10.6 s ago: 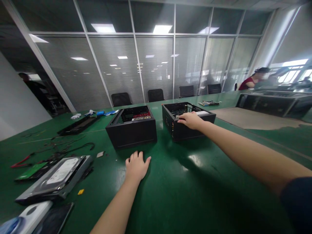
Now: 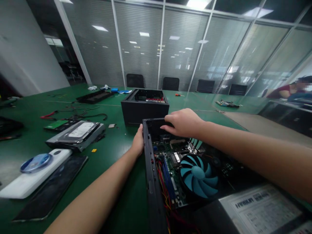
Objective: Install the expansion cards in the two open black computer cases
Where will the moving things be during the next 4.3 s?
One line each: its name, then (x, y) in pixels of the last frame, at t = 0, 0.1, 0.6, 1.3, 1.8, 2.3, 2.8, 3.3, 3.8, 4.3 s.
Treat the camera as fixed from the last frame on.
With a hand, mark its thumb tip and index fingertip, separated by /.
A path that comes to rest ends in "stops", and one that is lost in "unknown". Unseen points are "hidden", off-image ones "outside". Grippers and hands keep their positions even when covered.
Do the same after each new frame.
black computer case with red card: (145, 107) (145, 107) (145, 107) (145, 107) (145, 107) (145, 107) (145, 107) (150, 105) (153, 111) (176, 135)
black computer case with blue fan: (210, 182) (208, 179) (212, 164) (217, 148) (209, 121) (209, 113) stops
small expansion card with metal bracket: hidden hidden hidden hidden hidden hidden (184, 151) (187, 146) (192, 143) hidden
right hand: (163, 126)/(169, 123) (149, 138)/(152, 124) unknown

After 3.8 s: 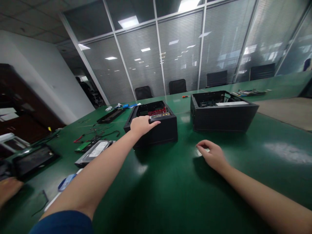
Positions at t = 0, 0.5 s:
black computer case with red card: (154, 124) (169, 153)
left hand: (160, 122)/(148, 123) (180, 159)/(163, 159)
right hand: (198, 147)/(197, 147) (207, 139)/(206, 139)

